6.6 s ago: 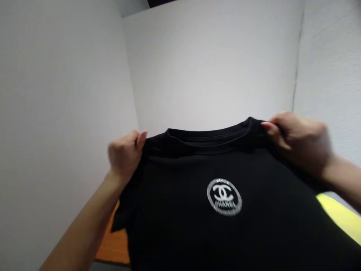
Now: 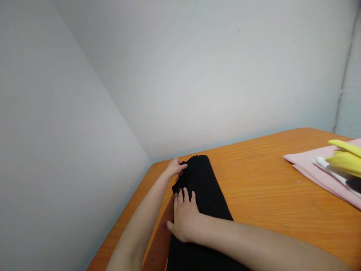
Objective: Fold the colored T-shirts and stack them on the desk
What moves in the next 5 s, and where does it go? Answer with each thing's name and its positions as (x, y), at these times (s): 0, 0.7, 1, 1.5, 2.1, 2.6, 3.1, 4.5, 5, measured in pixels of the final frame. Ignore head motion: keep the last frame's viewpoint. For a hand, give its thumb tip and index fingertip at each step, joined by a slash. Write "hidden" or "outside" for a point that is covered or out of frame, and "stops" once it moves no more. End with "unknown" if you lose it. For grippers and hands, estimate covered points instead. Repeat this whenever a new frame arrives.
black T-shirt with white logo: (203, 203) (206, 239) (206, 239) (207, 256) (211, 204) (212, 216) (212, 216) outside outside
yellow T-shirt: (347, 160) (347, 160) (347, 160) (347, 160) (347, 160) (347, 160) (347, 160) (358, 159) outside
stack of folded black, white and pink T-shirts: (330, 175) (330, 175) (330, 175) (330, 175) (330, 175) (330, 175) (330, 175) outside (345, 208)
left hand: (185, 166)/(183, 169) (195, 181)/(196, 171) (181, 242)/(187, 212) outside (177, 180)/(175, 175) (201, 194)/(196, 182) (199, 201)/(193, 187) outside/(350, 195) outside/(354, 212)
right hand: (163, 223)/(175, 194) outside unknown

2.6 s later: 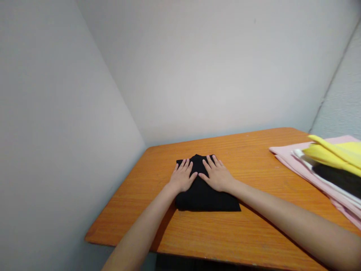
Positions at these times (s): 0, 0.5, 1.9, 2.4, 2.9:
black T-shirt with white logo: (203, 188) (203, 188) outside outside (218, 155)
yellow T-shirt: (338, 156) (338, 156) (317, 151) (321, 166) (180, 143)
stack of folded black, white and pink T-shirts: (324, 178) (324, 178) (314, 173) (303, 179) (172, 169)
left hand: (197, 173)/(192, 163) (196, 177)/(190, 167) outside/(312, 176) outside/(313, 185) (191, 173)/(183, 156)
right hand: (199, 173)/(203, 161) (202, 180)/(208, 164) outside unknown

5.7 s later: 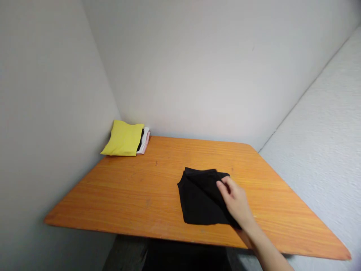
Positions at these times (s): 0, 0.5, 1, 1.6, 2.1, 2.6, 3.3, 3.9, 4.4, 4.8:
black T-shirt with white logo: (204, 197) (219, 197) (212, 204) (199, 247) outside (278, 236) (203, 174) stops
right hand: (219, 182)/(221, 189) (191, 226)/(193, 203) (211, 193)/(207, 194) (229, 245)/(218, 232) unknown

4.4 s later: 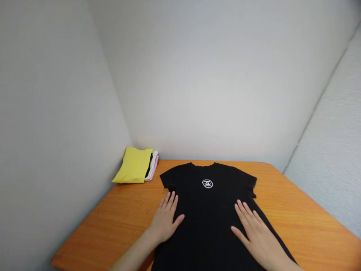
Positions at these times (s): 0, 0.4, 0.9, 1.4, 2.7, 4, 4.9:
black T-shirt with white logo: (209, 215) (209, 215) (217, 235) (215, 233) (191, 224) (200, 210) (200, 245)
left hand: (185, 216)/(180, 197) (194, 223)/(193, 204) outside outside (166, 255)/(162, 253) (195, 183)/(195, 178) (178, 245)/(186, 222)
right hand: (230, 228)/(231, 204) (243, 206)/(242, 192) (251, 179)/(253, 179) (245, 168)/(249, 166) (186, 192)/(190, 178) (166, 230)/(172, 207) outside

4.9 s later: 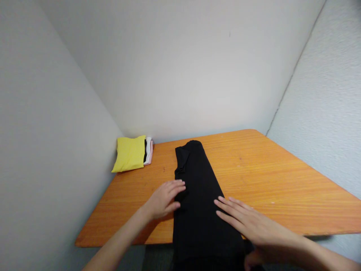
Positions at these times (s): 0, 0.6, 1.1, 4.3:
black T-shirt with white logo: (200, 202) (199, 205) (198, 177) (254, 166)
yellow T-shirt: (130, 154) (130, 154) (130, 154) (193, 206)
left hand: (182, 206)/(187, 188) outside/(183, 257) (177, 155)/(176, 157) (152, 200)/(156, 200)
right hand: (244, 256)/(218, 216) (242, 241)/(238, 243) (210, 153)/(211, 157) unknown

